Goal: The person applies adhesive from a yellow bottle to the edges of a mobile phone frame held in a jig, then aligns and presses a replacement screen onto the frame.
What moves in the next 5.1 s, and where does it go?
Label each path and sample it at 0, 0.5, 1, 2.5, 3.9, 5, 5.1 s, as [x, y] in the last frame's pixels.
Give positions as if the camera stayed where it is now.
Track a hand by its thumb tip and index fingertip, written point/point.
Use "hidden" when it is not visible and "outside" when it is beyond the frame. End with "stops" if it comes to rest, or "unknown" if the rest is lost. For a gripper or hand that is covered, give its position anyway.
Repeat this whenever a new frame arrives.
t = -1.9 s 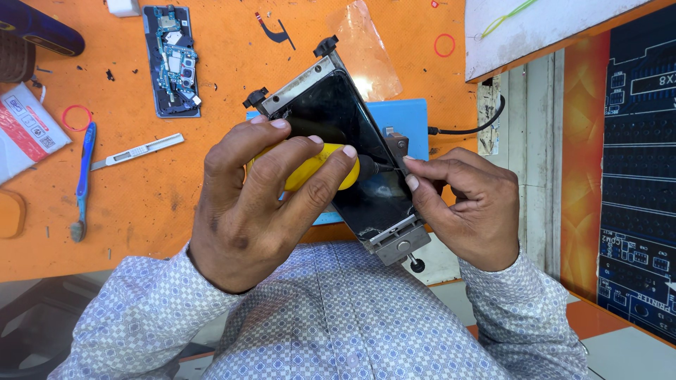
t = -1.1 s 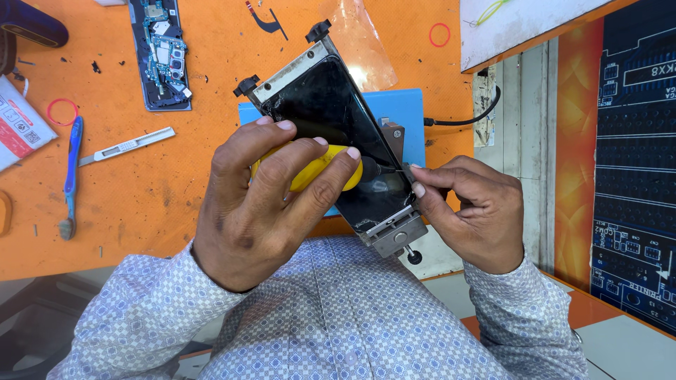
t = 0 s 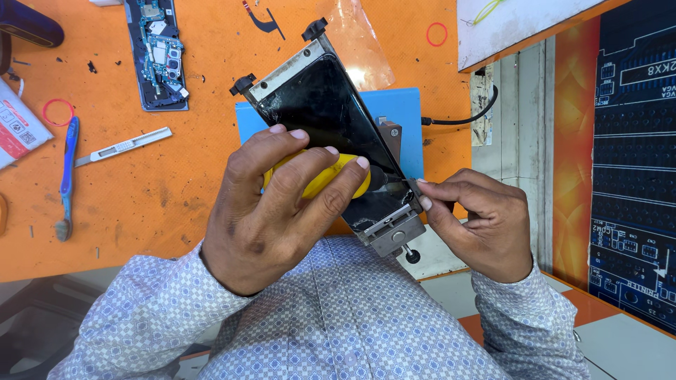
yellow squeeze bottle with needle tip: [333, 176] [332, 176] [183, 180] [194, 150] stops
metal jig with clamped black phone: [338, 146] [338, 146] [338, 146] [363, 127] [365, 125] [328, 145] [334, 148]
small thin metal blade: [415, 188] [418, 193] [451, 187] hidden hidden hidden [525, 122]
left hand: [337, 186]/[359, 164] [338, 190]/[358, 162] [215, 188]/[173, 158] [352, 229]/[371, 207] [267, 235]/[274, 208] [237, 200]/[232, 180] [223, 203]/[206, 182]
right hand: [426, 200]/[421, 186] [431, 205]/[426, 190] [453, 198]/[456, 172] [523, 223]/[512, 226] [520, 170]/[509, 179] [540, 134]/[546, 130] [530, 138]/[541, 117]

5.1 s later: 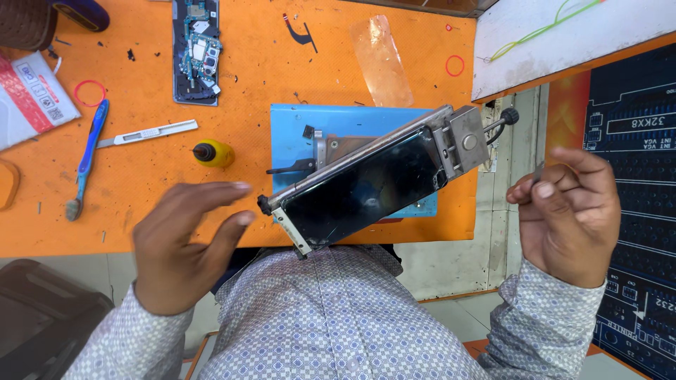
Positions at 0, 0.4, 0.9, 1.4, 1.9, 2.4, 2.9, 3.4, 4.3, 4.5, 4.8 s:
yellow squeeze bottle with needle tip: [213, 154] [213, 154] [219, 148] [332, 133] [336, 132] [351, 124] [354, 121] [353, 119] [344, 112] [343, 118] [283, 117]
small thin metal blade: [539, 171] [479, 172] [441, 157] [440, 160] [437, 159] [436, 159] [436, 157] [434, 155] [433, 152] [434, 151] [439, 150]
left hand: [244, 217]/[232, 196] [230, 201]/[145, 158] [246, 170]/[221, 121] [320, 156]/[344, 101] [323, 150]/[346, 102] [349, 134]/[378, 98] [359, 136]/[382, 103] [359, 136]/[382, 106] [361, 125]/[382, 105] [340, 133]/[356, 97] [303, 137]/[283, 94]
right hand: [542, 186]/[553, 168] [482, 182]/[491, 159] [452, 167]/[456, 145] [450, 169]/[454, 151] [447, 166]/[451, 148] [445, 167]/[450, 150] [445, 163]/[449, 147] [444, 162]/[447, 148] [442, 160]/[446, 145] [444, 159]/[447, 144] [452, 155]/[451, 141]

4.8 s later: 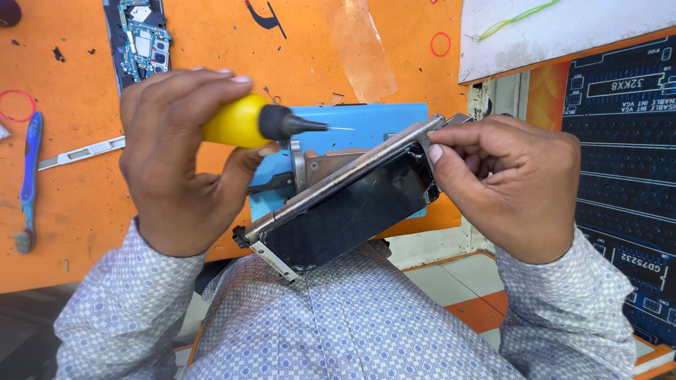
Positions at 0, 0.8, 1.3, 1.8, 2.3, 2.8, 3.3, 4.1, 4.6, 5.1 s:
yellow squeeze bottle with needle tip: [241, 120] [172, 153] [172, 153] [171, 153] [171, 153] [171, 156] [177, 155] stops
left hand: [269, 138]/[237, 93] [202, 154]/[155, 141] [201, 154]/[156, 140] [201, 153]/[154, 141] [201, 154]/[155, 141] [204, 155]/[153, 140] [161, 194]/[98, 154] [286, 248]/[255, 243] [286, 239]/[255, 235] [288, 238]/[261, 234]

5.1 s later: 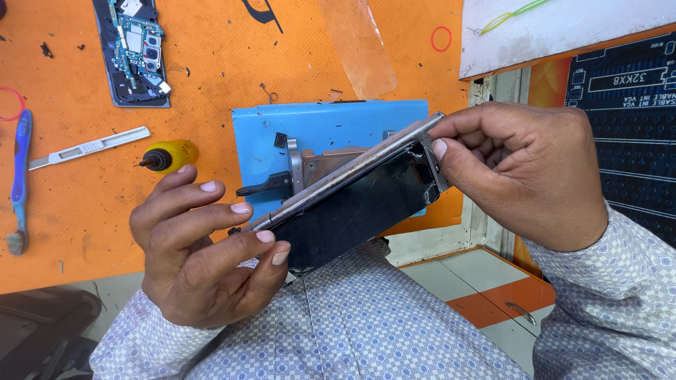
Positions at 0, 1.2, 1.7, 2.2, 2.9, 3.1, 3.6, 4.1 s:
small thin metal blade: [427, 141] [428, 143] [428, 144] [428, 145] [428, 146] [429, 146] [443, 148] [458, 150]
left hand: [287, 241]/[260, 239] [292, 242]/[263, 242] [291, 241]/[264, 244] [292, 242]/[265, 245] [314, 216]/[299, 195] [364, 200]/[360, 157] [408, 151]/[405, 144] [414, 132]/[401, 129]
right hand: [443, 140]/[439, 131] [443, 143]/[441, 134] [444, 144]/[441, 137] [445, 145]/[443, 136] [445, 147]/[443, 139] [446, 146]/[442, 138] [444, 150]/[439, 140] [473, 153]/[474, 141]

